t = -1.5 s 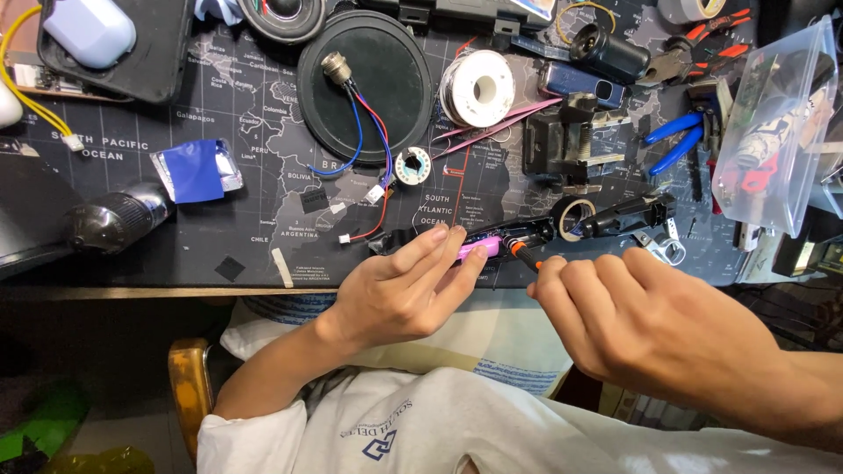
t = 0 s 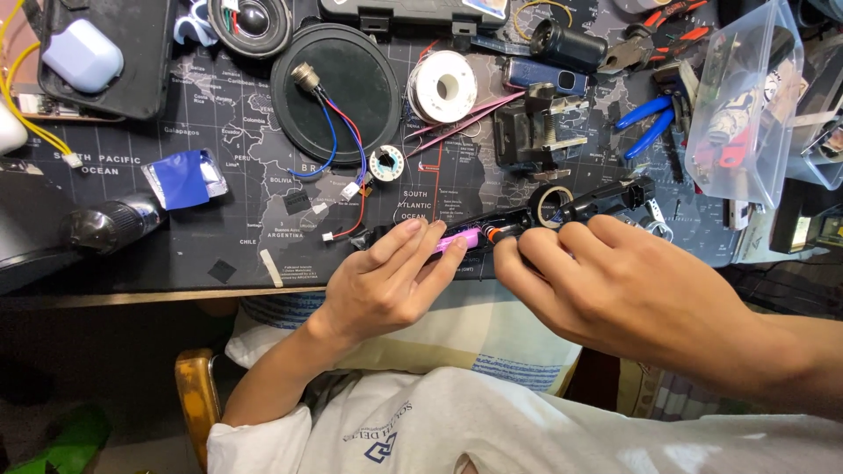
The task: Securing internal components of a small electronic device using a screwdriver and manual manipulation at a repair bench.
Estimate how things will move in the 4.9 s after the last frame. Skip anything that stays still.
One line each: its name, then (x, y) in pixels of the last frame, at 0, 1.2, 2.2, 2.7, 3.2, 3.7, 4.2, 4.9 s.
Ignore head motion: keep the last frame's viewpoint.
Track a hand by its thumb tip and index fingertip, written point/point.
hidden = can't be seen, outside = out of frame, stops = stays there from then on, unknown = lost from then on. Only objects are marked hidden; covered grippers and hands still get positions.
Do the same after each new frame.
black and orange screwdriver: (506, 234) (585, 243) (558, 231) (536, 225) (527, 211) (522, 211) (517, 213) (514, 214)
black device body with pink battery: (457, 237) (507, 291) (487, 285) (480, 276) (473, 268) (465, 260) (456, 251) (458, 255)
left hand: (444, 247)/(466, 238) (467, 276)/(500, 241) (440, 276)/(468, 248) (436, 262)/(474, 230) (433, 246)/(478, 213) (421, 243)/(458, 201) (414, 235)/(447, 192) (416, 241)/(453, 190)
right hand: (536, 250)/(530, 248) (557, 314)/(569, 264) (527, 320)/(535, 252) (523, 303)/(525, 253) (506, 285)/(522, 250) (508, 289)/(513, 245) (510, 274)/(513, 250) (502, 281)/(513, 251)

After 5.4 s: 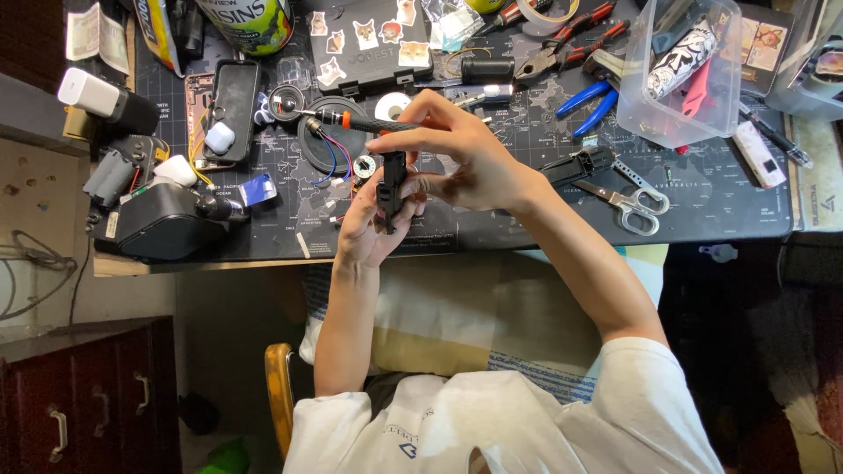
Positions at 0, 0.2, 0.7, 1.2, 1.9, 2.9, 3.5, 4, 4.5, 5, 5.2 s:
black and orange screwdriver: (373, 124) (372, 125) (371, 97) (372, 104) (372, 108) hidden (505, 69) (502, 72) (488, 77) (392, 79) (394, 93)
black device body with pink battery: (391, 186) (391, 186) (396, 177) (393, 179) (393, 181) (349, 196) (341, 204) (340, 199) (337, 183) (383, 189) (380, 181)
left hand: (374, 192)/(412, 167) (370, 190)/(409, 170) (377, 177)/(411, 156) (373, 186)/(398, 188) (367, 180)/(381, 204) (349, 216)/(377, 189) (344, 224)/(367, 202) (338, 219)/(367, 200) (335, 194)/(355, 176) (359, 196)/(386, 170) (367, 194)/(390, 167)
right hand: (400, 168)/(376, 148) (397, 180)/(375, 146) (377, 197)/(371, 105) (375, 190)/(367, 118) (376, 192)/(367, 121) (474, 122)/(424, 59) (539, 81)/(487, 26) (535, 88)/(479, 32) (520, 93)/(463, 40) (391, 179)/(393, 95) (385, 194)/(391, 108)

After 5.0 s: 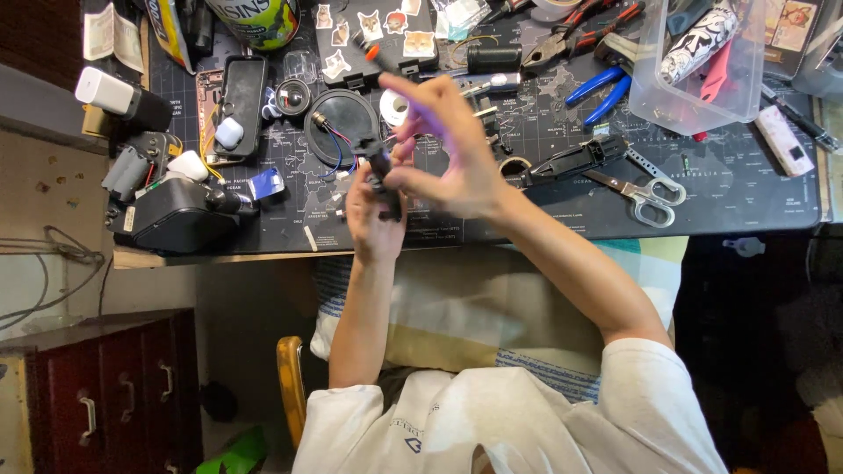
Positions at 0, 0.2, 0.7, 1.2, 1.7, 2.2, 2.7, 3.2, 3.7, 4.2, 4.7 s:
black and orange screwdriver: (386, 65) (388, 79) (497, 95) (634, 150) outside outside (827, 77) (790, 106) (784, 113) (797, 108) (784, 114)
black device body with pink battery: (383, 179) (381, 171) (432, 185) (438, 195) (436, 182) stops
black and white graffiti-patterned shell: (698, 43) (698, 43) (698, 43) (698, 43) (698, 43) (698, 43) (698, 43) (675, 71) (666, 80) (671, 73) (724, 34)
black plastic cover piece: hidden hidden hidden hidden (681, 4) (681, 4) (681, 4) (664, 31) (651, 42) (652, 35) (694, 7)
left hand: (360, 186)/(387, 160) (368, 185)/(392, 157) (441, 190)/(427, 160) (448, 199)/(433, 175) (426, 207)/(409, 177) (473, 186)/(468, 145) (685, 93)/(691, 94) (654, 116)/(650, 133) (644, 127)/(643, 142) (659, 125)/(647, 135) (739, 52)/(715, 69)
right hand: (387, 168)/(387, 81) (382, 183)/(386, 95) (484, 167)/(492, 102) (666, 166)/(669, 152) outside outside (800, 117)/outside (771, 136)/(834, 106) (754, 142)/(820, 112) (767, 134)/(828, 106) (757, 145)/(822, 112)

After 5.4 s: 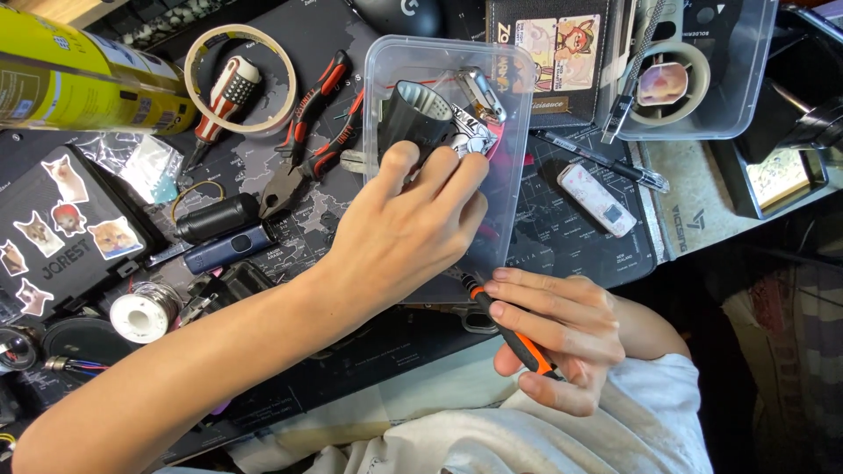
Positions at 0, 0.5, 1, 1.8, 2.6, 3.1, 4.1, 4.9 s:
black and orange screwdriver: (514, 332) (519, 334) (516, 332) (523, 341) (517, 325) (502, 433) (628, 293) (515, 263)
black and white graffiti-patterned shell: (468, 138) (471, 135) (479, 141) (447, 157) stops
black plastic cover piece: (415, 118) (425, 108) (432, 105) stops
left hand: (463, 185)/(451, 205) (468, 167)/(461, 209) (470, 175)/(471, 210) (449, 262)/(425, 238) (306, 390)/(296, 398) (326, 401)/(302, 410) (323, 429)/(332, 423) (360, 383)/(355, 382)
right hand: (499, 360)/(518, 382) (500, 356)/(523, 379) (497, 358)/(526, 376) (513, 364)/(504, 317) (526, 362)/(539, 340) (522, 471)/(486, 404) (668, 345)/(613, 261) (536, 298)/(503, 254)

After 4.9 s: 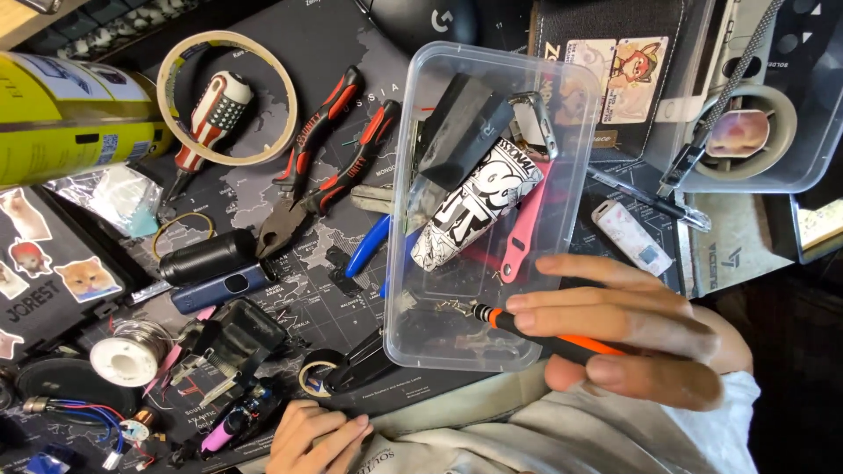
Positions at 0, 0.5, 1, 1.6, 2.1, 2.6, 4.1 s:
black and orange screwdriver: (560, 337) (557, 343) outside outside outside outside outside
left hand: (370, 415)/(366, 416) (362, 421)/(361, 419) (338, 445)/(330, 439) (330, 472)/(315, 473) outside outside (243, 468)/(205, 456)
right hand: (581, 376)/(549, 330) (579, 389)/(582, 367) outside outside outside outside outside

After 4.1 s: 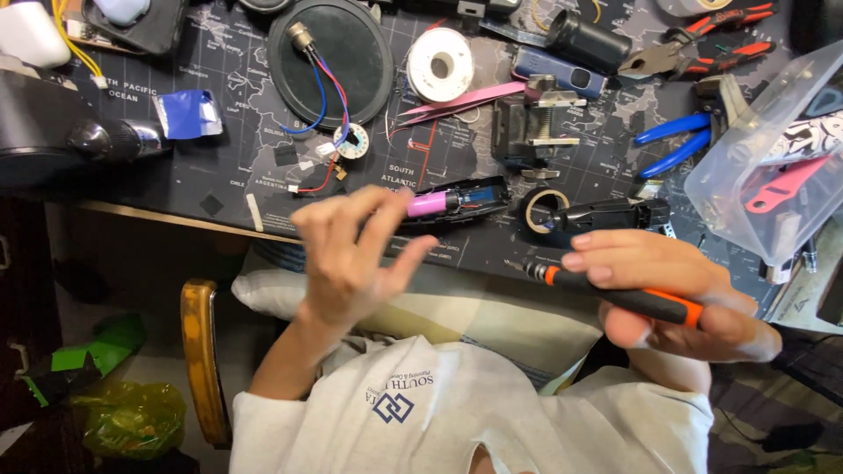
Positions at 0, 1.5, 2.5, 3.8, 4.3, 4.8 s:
black and orange screwdriver: (619, 292) (537, 213) (563, 213) (499, 207) (482, 202) (459, 200)
left hand: (440, 240)/(415, 205) (403, 199)/(418, 199) (399, 203)/(423, 208) (406, 207)/(420, 204) stops
right hand: (627, 348)/(716, 315) (535, 245)/(550, 211) (565, 263)/(630, 228) (511, 248)/(549, 211) (500, 243)/(528, 200) (476, 236)/(470, 206)

